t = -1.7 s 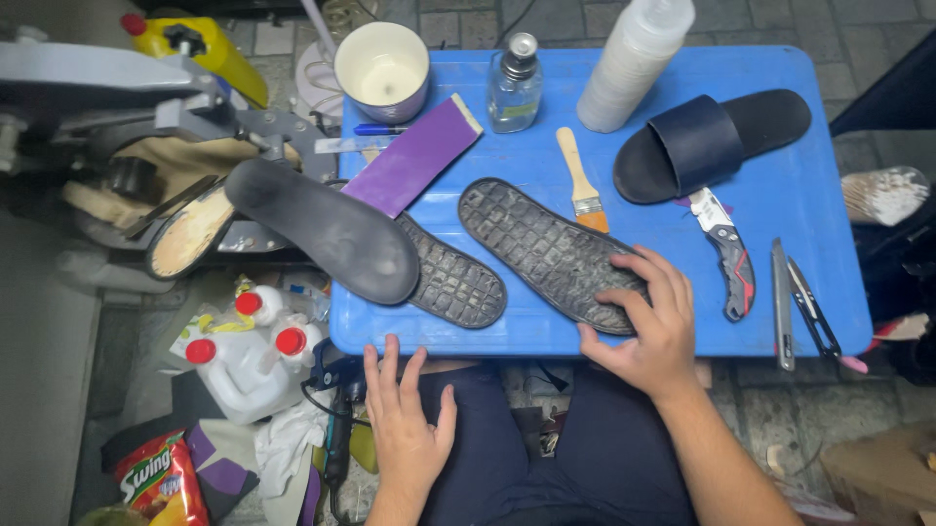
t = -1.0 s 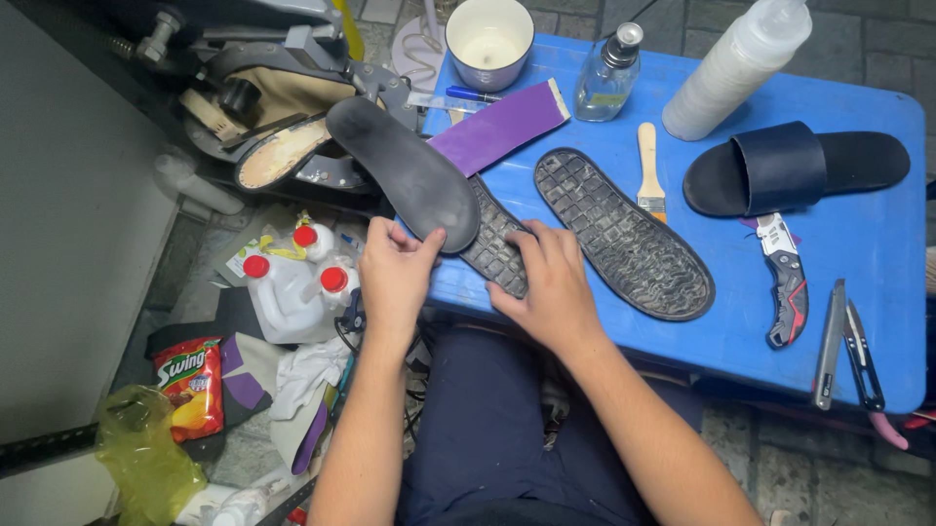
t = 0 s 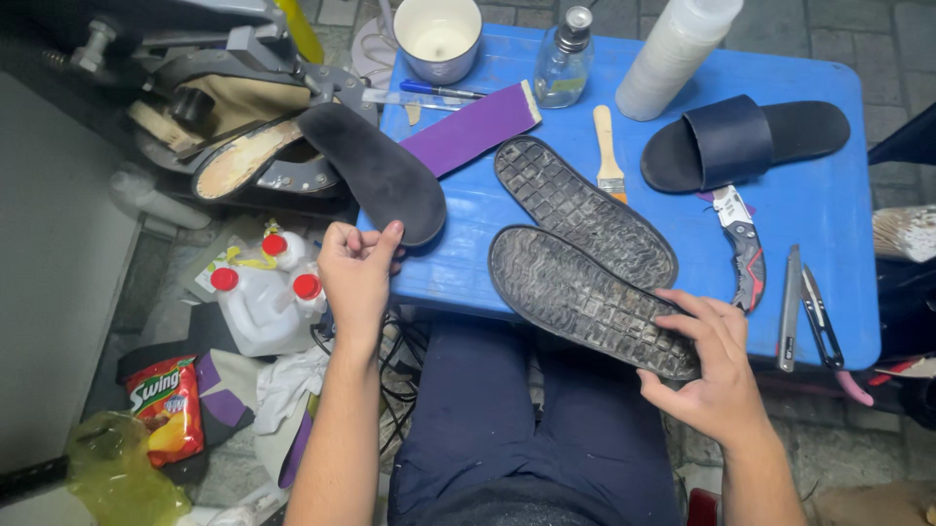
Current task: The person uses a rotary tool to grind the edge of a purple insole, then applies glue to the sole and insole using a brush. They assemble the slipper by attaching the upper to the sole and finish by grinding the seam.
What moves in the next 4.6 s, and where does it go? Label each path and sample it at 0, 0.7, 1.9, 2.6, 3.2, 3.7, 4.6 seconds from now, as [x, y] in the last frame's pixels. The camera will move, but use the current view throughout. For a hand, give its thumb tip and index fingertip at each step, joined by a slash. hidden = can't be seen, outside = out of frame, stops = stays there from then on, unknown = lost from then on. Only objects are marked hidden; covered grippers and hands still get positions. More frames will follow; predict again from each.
black rubber outsole with grid pattern: [585, 213] [585, 213] [635, 223] [545, 257] [556, 283] [520, 306] [548, 323]
black rubber outsole with grid pattern: [592, 302] [472, 264] [429, 247] stops
black slipper with navy strap: [743, 145] [743, 145] [743, 145] [764, 154] [606, 298] [582, 331] [560, 356]
left hand: [396, 224]/[362, 244] [389, 225]/[356, 250] [582, 251]/[575, 240] [586, 308]/[570, 257] [595, 363]/[577, 279] [551, 321]/[524, 255] [527, 350]/[529, 306]
right hand: [645, 372]/[664, 321] [509, 327]/[523, 277] [728, 263]/[741, 171] [746, 228]/[789, 159] [599, 366]/[610, 299] [586, 387]/[606, 332] [601, 386]/[607, 359]

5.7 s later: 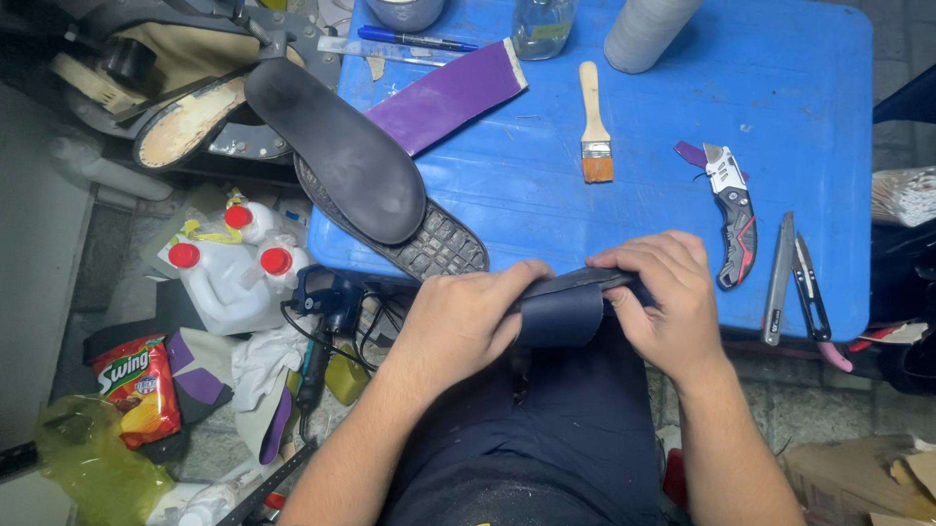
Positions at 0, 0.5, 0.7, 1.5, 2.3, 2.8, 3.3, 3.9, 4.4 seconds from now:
black rubber outsole with grid pattern: [578, 276] [576, 270] [571, 267] [562, 266] [578, 267] [535, 316] [560, 386] [575, 335] [629, 242]
black slipper with navy strap: [567, 304] [565, 302] [560, 300] [559, 297] [589, 304] [583, 346] [583, 369] [600, 326] [662, 251]
left hand: [514, 313]/[547, 269] [512, 298]/[566, 259] [505, 294]/[562, 254] [523, 300]/[540, 247] [540, 300]/[547, 261] [552, 298]/[556, 224] [510, 239]/[542, 299] [563, 257]/[565, 189] [602, 354]/[602, 267]
right hand: [600, 284]/[604, 262] [587, 278]/[583, 255] [585, 266]/[579, 251] [598, 260]/[591, 250] [618, 274]/[634, 253] [615, 329]/[610, 305] [572, 341]/[562, 334] [586, 310]/[577, 299] [649, 259]/[647, 252]

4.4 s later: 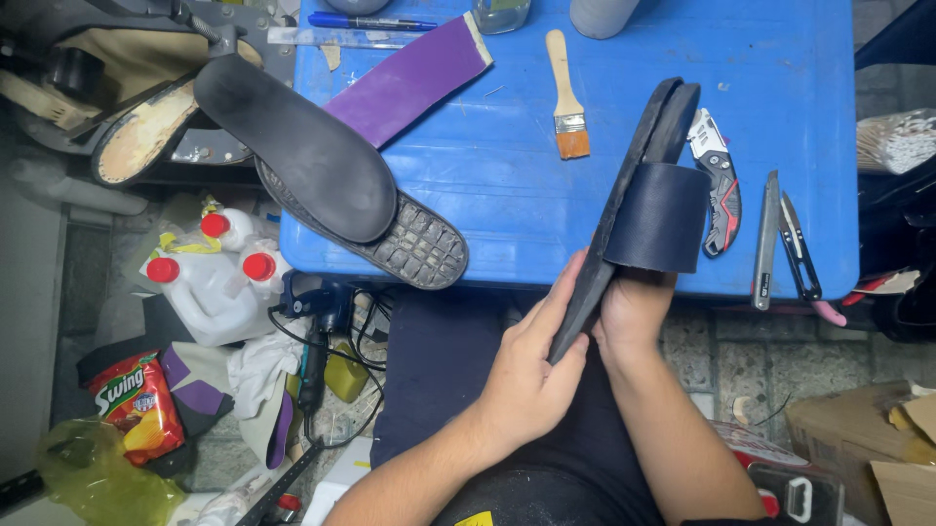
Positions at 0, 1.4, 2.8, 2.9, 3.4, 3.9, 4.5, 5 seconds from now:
black rubber outsole with grid pattern: [607, 219] [602, 240] [522, 347] [519, 351] [524, 350] [499, 356] [498, 349] [503, 340]
black slipper with navy strap: [639, 226] [632, 263] [573, 351] [569, 350] [565, 343] [533, 338] [523, 344] [523, 340]
left hand: [584, 338]/[577, 249] [608, 333]/[583, 239] [515, 399]/[513, 242] [479, 366]/[518, 239] [493, 309]/[521, 217] [497, 293]/[511, 219] [460, 285]/[513, 208] [475, 276]/[513, 208]
right hand: [630, 234]/[628, 226] [614, 258]/[629, 202] [570, 310]/[589, 266] [568, 308]/[588, 264] [558, 298]/[584, 258] [525, 345]/[550, 259] [514, 360]/[523, 306] [517, 354]/[518, 311]

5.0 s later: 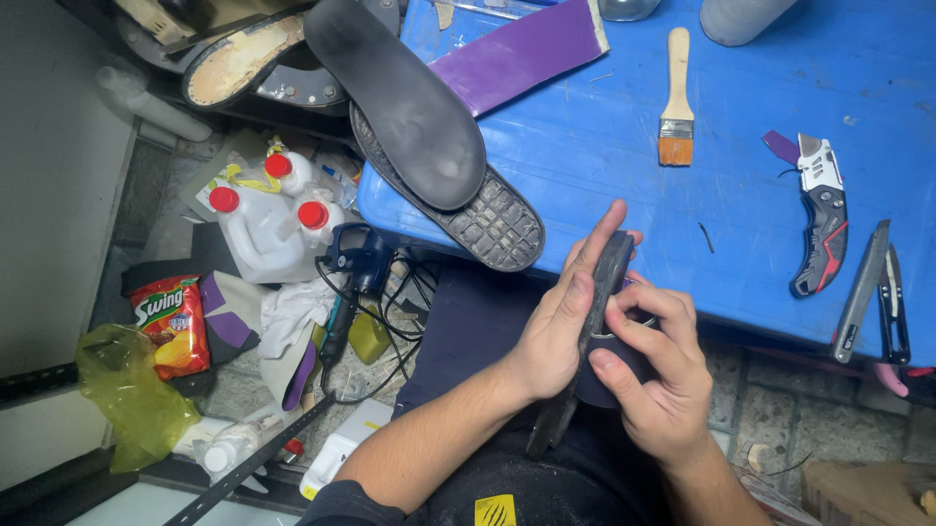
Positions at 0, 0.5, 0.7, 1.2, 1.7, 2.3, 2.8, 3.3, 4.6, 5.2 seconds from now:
black rubber outsole with grid pattern: [582, 339] [595, 321] [593, 292] [594, 259] [672, 282] [708, 316] [718, 314] [726, 317] [713, 304] [751, 278]
black slipper with navy strap: [604, 343] [613, 331] [614, 322] [592, 331] [682, 280] [715, 264] [715, 275] [723, 279] [709, 268] [723, 247]
left hand: [575, 268]/[617, 208] [589, 297]/[624, 229] [605, 317]/[620, 254] [571, 285]/[583, 257] [619, 340]/[590, 255] [634, 363]/[619, 240] [650, 370]/[635, 268] [664, 354]/[680, 299] [662, 328]/[683, 281] [721, 343]/[727, 270]
right hand: [588, 357]/[601, 313] [582, 369]/[600, 336] [572, 371]/[584, 340] [631, 300]/[632, 270] [799, 253]/[783, 249] [838, 247]/[822, 200] [875, 229]/[882, 209] [885, 233]/[867, 226] [865, 236]/[830, 244] [806, 271]/[740, 198]

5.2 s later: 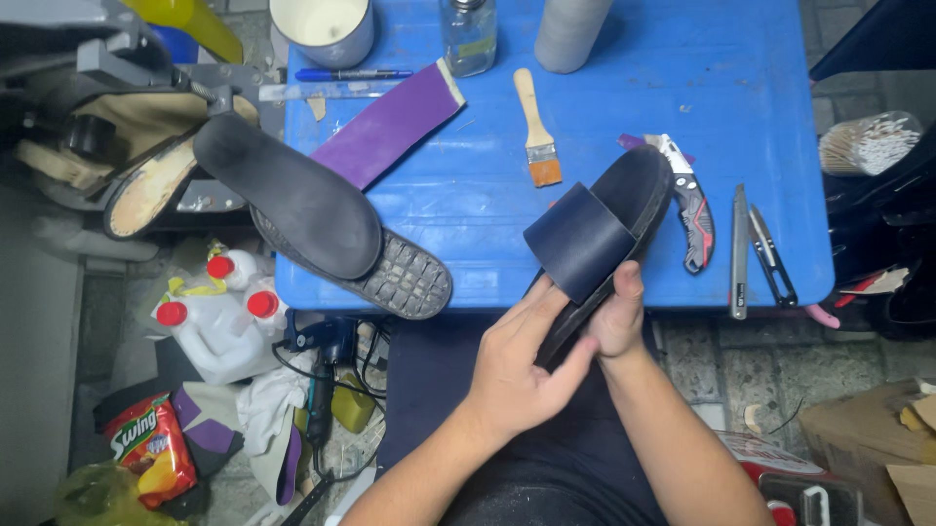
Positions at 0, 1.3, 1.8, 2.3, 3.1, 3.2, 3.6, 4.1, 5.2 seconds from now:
black rubber outsole with grid pattern: [614, 275] hidden [697, 64] stops
black rubber outsole with grid pattern: [355, 263] [355, 263] [355, 263] [329, 274] [311, 257] stops
smooth black insole: [290, 196] [290, 196] [290, 196] [289, 194] [257, 177] stops
black slipper with navy strap: [592, 251] [504, 196] [504, 196] [504, 196] [504, 196] [503, 188] [518, 186] [551, 290] [538, 208]
black and red folding utility knife: [689, 205] [689, 205] [629, 158] [674, 186] stops
slim grey box cutter: [739, 251] [739, 251] [739, 251] [739, 251] [711, 236] [716, 237] [733, 230] [716, 226] [716, 226]
left hand: [596, 341]/[580, 277] [436, 302]/[425, 283] [263, 252]/[248, 237] [276, 209]/[247, 192] [458, 272]/[452, 259] [535, 265]/[523, 236] [555, 249]/[532, 182] [490, 317]/[519, 260] [318, 358]/[328, 368]

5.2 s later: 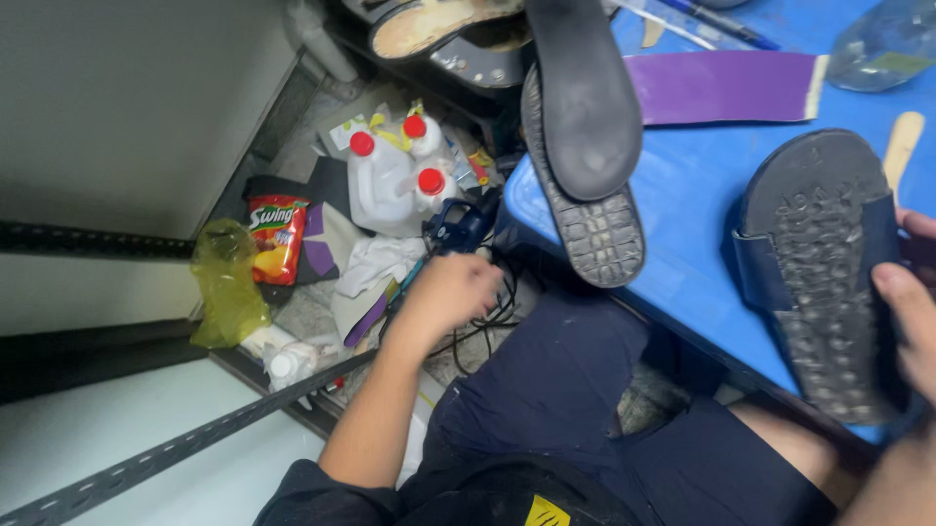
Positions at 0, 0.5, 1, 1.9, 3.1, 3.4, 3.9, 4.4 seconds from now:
black slipper with navy strap: [822, 275] [828, 250] [852, 267] [830, 255] [830, 255] [830, 255] [834, 267] [813, 283]
teal Makita rotary tool: [407, 285] [411, 284] [418, 292] [317, 319] [873, 396] [893, 420] [853, 466] [840, 451]
left hand: [491, 277]/[487, 289] [410, 292]/[398, 272] [438, 300]/[398, 295] [372, 360]/[352, 330] [766, 465]/[768, 398] [797, 491]/[796, 416] [824, 235]/[822, 165] [767, 257]/[782, 200]
right hand: [870, 290]/[907, 243] [798, 318]/[903, 214] [813, 328]/[912, 239] [839, 330]/[924, 290] outside outside [854, 457]/[922, 407] [833, 446]/[895, 395]

